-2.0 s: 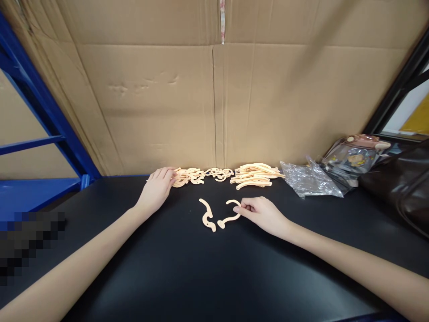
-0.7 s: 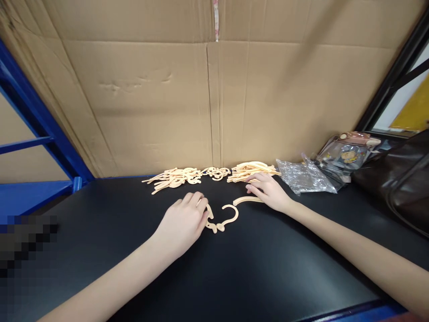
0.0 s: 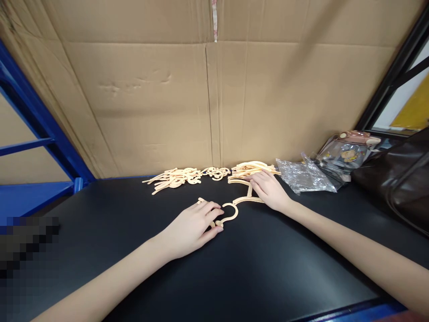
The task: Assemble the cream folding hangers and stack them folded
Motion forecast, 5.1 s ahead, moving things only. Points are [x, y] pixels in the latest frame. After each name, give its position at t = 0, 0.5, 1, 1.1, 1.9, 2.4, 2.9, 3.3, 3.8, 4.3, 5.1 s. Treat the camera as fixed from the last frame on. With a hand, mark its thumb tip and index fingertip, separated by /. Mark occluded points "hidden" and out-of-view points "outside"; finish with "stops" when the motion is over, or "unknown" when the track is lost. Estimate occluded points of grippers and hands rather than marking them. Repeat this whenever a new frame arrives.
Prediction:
cream hanger hook: [234, 214] [234, 214] [234, 214] [234, 214] [218, 207] [218, 208] [217, 203] [217, 204] [233, 209] [241, 188] [238, 192]
cream curved hanger arm: [249, 199] [249, 199] [249, 199] [251, 200] [242, 204] [240, 206] [243, 204] [243, 204] [243, 204] [236, 205] [225, 205]
cream curved hanger arm: [250, 188] [246, 186] [254, 204] [255, 203] [243, 208] [240, 210] [246, 207] stops
cream notched hanger end piece: [209, 213] [207, 214] [202, 218] [202, 218] [196, 219] stops
left hand: [222, 227]/[225, 216] [221, 225]/[224, 218] [221, 225]/[221, 224] [221, 224]/[221, 225] [211, 229]/[206, 215] [208, 211]/[214, 206] [209, 205]/[208, 201] [209, 199]/[202, 200] [217, 205]/[213, 207] [217, 219]/[228, 212] [212, 215]/[213, 218]
right hand: [253, 182]/[244, 182] [253, 184]/[249, 185] [252, 193]/[256, 198] [251, 200]/[254, 200] [243, 210]/[246, 208] [233, 225]/[224, 212] [227, 251]/[213, 228] [229, 220]/[230, 213] [230, 212]/[236, 223] [239, 191]/[244, 200] [237, 194]/[240, 204]

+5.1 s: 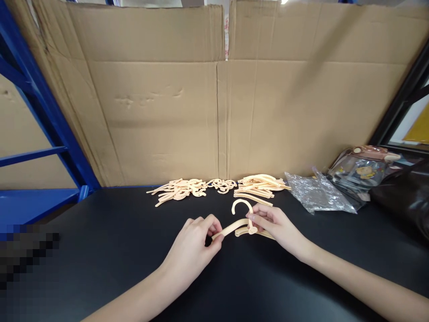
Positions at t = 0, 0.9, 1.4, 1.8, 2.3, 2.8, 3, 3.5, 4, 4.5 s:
cream hanger hook: [249, 210] [256, 204] [258, 201] [256, 208] [258, 209] [258, 211] [257, 217] [244, 238] [239, 248] [239, 243]
cream curved hanger arm: [235, 225] [234, 229] [230, 225] [230, 238] [222, 246] [219, 245] [220, 245] [218, 239] stops
left hand: [220, 235]/[220, 238] [216, 218]/[216, 222] [213, 214]/[212, 212] [231, 239]/[230, 234] [225, 246]/[227, 248] [223, 243]/[226, 245] [228, 245]/[226, 247] [228, 240]/[224, 243] [224, 238]/[224, 244] [225, 238]/[224, 242]
right hand: [248, 213]/[251, 224] [253, 205]/[253, 214] [249, 215]/[254, 213] [243, 228]/[249, 222] [246, 220]/[250, 224] [247, 220]/[243, 224] [245, 228]/[238, 232] [244, 243]/[231, 240] [240, 252]/[227, 240] [242, 246]/[229, 238]

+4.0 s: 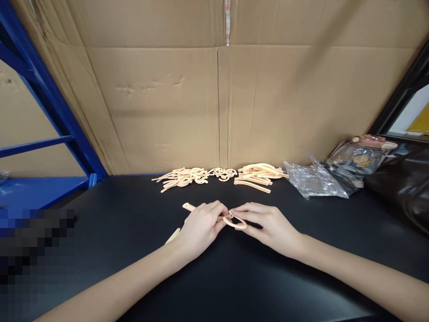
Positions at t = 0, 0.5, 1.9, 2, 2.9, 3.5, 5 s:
cream hanger hook: [237, 224] [238, 219] [241, 219] [242, 217] [242, 216] [247, 201] [238, 185]
cream curved hanger arm: [217, 217] [217, 218] [218, 217] [218, 219] [221, 218] [223, 218] [228, 201]
left hand: [225, 217]/[225, 222] [225, 217]/[224, 220] [228, 217]/[224, 221] [228, 217]/[225, 222] [231, 218]/[231, 219] [229, 216]/[234, 221] [224, 209]/[228, 206]
right hand: [238, 226]/[227, 217] [240, 221]/[228, 215] [243, 223]/[229, 219] [243, 223]/[229, 221] [242, 217]/[234, 210] [244, 206]/[253, 214] [249, 198]/[244, 213]

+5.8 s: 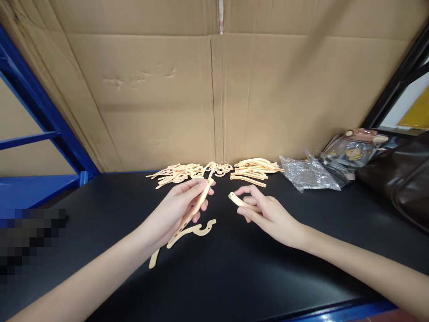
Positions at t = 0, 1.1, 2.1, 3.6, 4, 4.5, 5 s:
cream hanger hook: [212, 169] [238, 197] [231, 204] [230, 194] [227, 191] [240, 170] [239, 182]
cream curved hanger arm: [196, 208] [206, 232] [196, 244] [206, 217] [209, 215] [224, 201] [230, 212]
cream curved hanger arm: [241, 203] [249, 209] [243, 220] [241, 220] [242, 218] [249, 196] [251, 200]
left hand: [212, 183]/[215, 190] [230, 217]/[231, 222] [228, 230]/[218, 230] [227, 215]/[225, 224] [228, 214]/[223, 221] [220, 206]/[221, 209] [222, 219]/[221, 220]
right hand: [240, 209]/[236, 197] [238, 219]/[241, 222] [233, 231]/[237, 233] [235, 226]/[231, 217] [235, 224]/[230, 213] [243, 198]/[242, 184] [244, 198]/[253, 205]

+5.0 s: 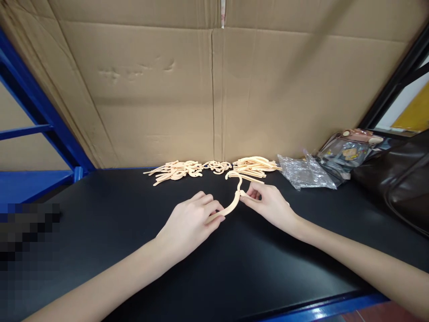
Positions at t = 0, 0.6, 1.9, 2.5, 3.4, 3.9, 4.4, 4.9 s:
cream hanger hook: [238, 179] [234, 187] [234, 186] [236, 186] [239, 183] [240, 187] [240, 188] [244, 181]
cream curved hanger arm: [229, 209] [225, 219] [214, 222] [222, 209] [223, 210] [224, 212] [223, 214] [220, 213]
cream curved hanger arm: [249, 197] [253, 198] [260, 198] [260, 195] [263, 196] [264, 199] stops
cream notched hanger end piece: hidden hidden [191, 209] [199, 211] [201, 213] [204, 215] [197, 215] [194, 222]
left hand: [220, 215]/[220, 216] [217, 209]/[211, 209] [201, 212]/[201, 208] [206, 216]/[202, 217] [212, 218]/[202, 224] [211, 218]/[204, 227] [210, 222]/[200, 227] [204, 214]/[203, 215]
right hand: [242, 195]/[251, 202] [242, 197]/[250, 200] [211, 230]/[210, 229] [216, 213]/[213, 215] [215, 214]/[217, 217] [216, 215]/[219, 218] [214, 218]/[217, 220] [215, 224]/[210, 218]

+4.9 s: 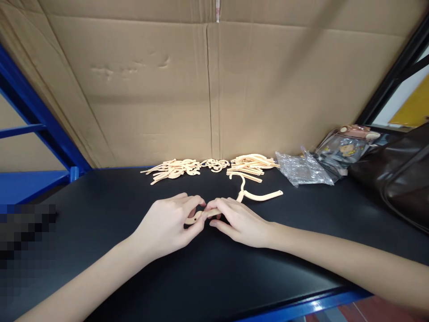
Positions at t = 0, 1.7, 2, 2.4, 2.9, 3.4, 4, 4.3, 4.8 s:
cream hanger hook: [241, 179] [228, 199] [206, 192] [198, 198] hidden hidden hidden hidden hidden
cream curved hanger arm: [217, 211] [200, 225] [200, 222] [166, 248] [177, 239] [213, 212] [171, 204] [169, 208] [164, 222]
cream curved hanger arm: [263, 197] [237, 207] [229, 206] [221, 218] [222, 212] [230, 191] [228, 203] [231, 210] [221, 220]
cream notched hanger end piece: [191, 220] [143, 218] [129, 238] [101, 278] [86, 267] [143, 223] [156, 198] [157, 196] [161, 197]
cream notched hanger end piece: hidden [167, 258] [190, 275] [211, 224] [215, 228] [240, 217] [256, 197] [257, 199] [253, 204]
left hand: [201, 212]/[200, 213] [179, 237]/[160, 246] [190, 255]/[170, 269] [229, 242]/[226, 249] [213, 199]/[216, 207] [221, 220]/[225, 215] [220, 215]/[214, 218] [222, 220]/[214, 220] [227, 229]/[221, 214]
right hand: [212, 222]/[207, 216] [244, 199]/[233, 187] [240, 204]/[237, 200] [232, 216]/[232, 215] [234, 229]/[233, 229] [262, 213]/[265, 218] [276, 191]/[276, 195] [267, 194]/[276, 198] [250, 205]/[248, 204]

